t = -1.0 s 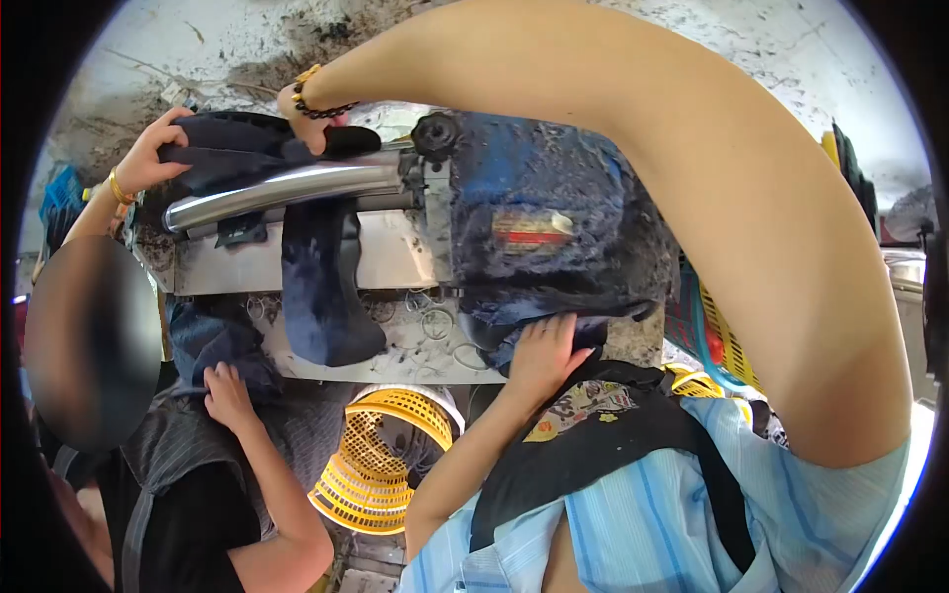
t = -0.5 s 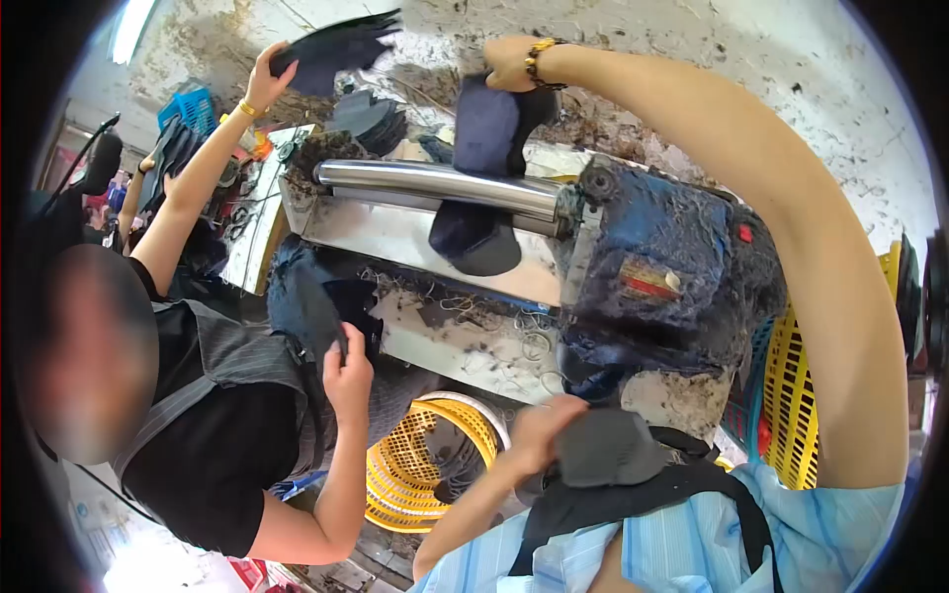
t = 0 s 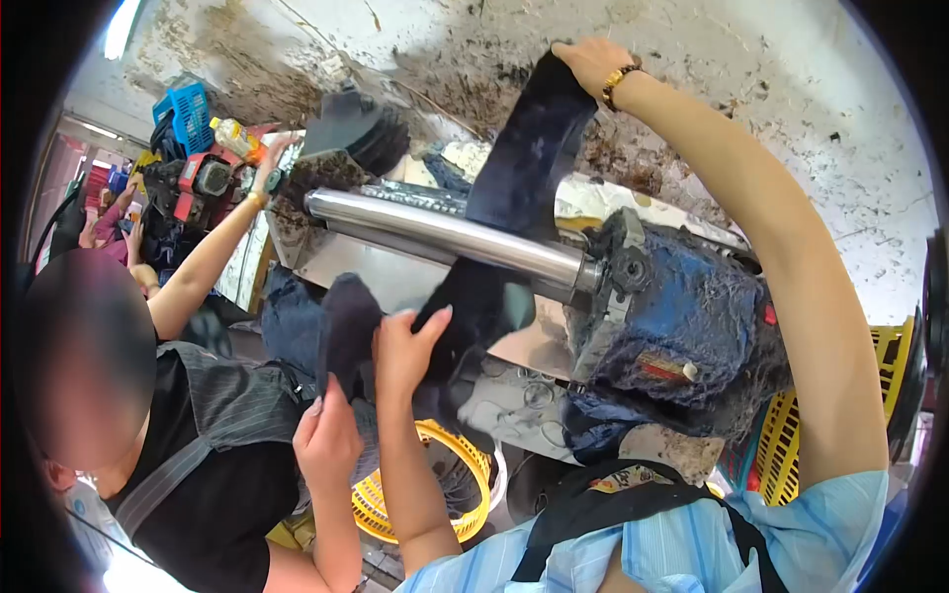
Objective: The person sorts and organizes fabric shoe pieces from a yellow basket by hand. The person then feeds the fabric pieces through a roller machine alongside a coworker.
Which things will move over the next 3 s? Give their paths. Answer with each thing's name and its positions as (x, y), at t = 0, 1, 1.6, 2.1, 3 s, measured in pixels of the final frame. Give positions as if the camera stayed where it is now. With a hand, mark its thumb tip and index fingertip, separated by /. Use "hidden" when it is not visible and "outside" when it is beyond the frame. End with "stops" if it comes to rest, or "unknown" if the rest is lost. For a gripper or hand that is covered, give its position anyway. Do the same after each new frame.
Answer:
dark navy fabric shoe piece: (467, 319) (482, 190) (527, 155) hidden hidden
dark navy fabric shoe piece: hidden (561, 421) (455, 324) (479, 309) (539, 139)
dark navy fabric shoe piece: hidden hidden hidden (613, 445) (464, 349)
left hand: (447, 313)/(415, 337) (512, 444)/(511, 436) (433, 320)/(422, 331) (640, 426)/(628, 403) (434, 354)/(431, 359)
right hand: (576, 67)/(563, 61) (528, 94)/(532, 86) (556, 100)/(543, 81) (512, 194)/(509, 181) (583, 57)/(565, 34)

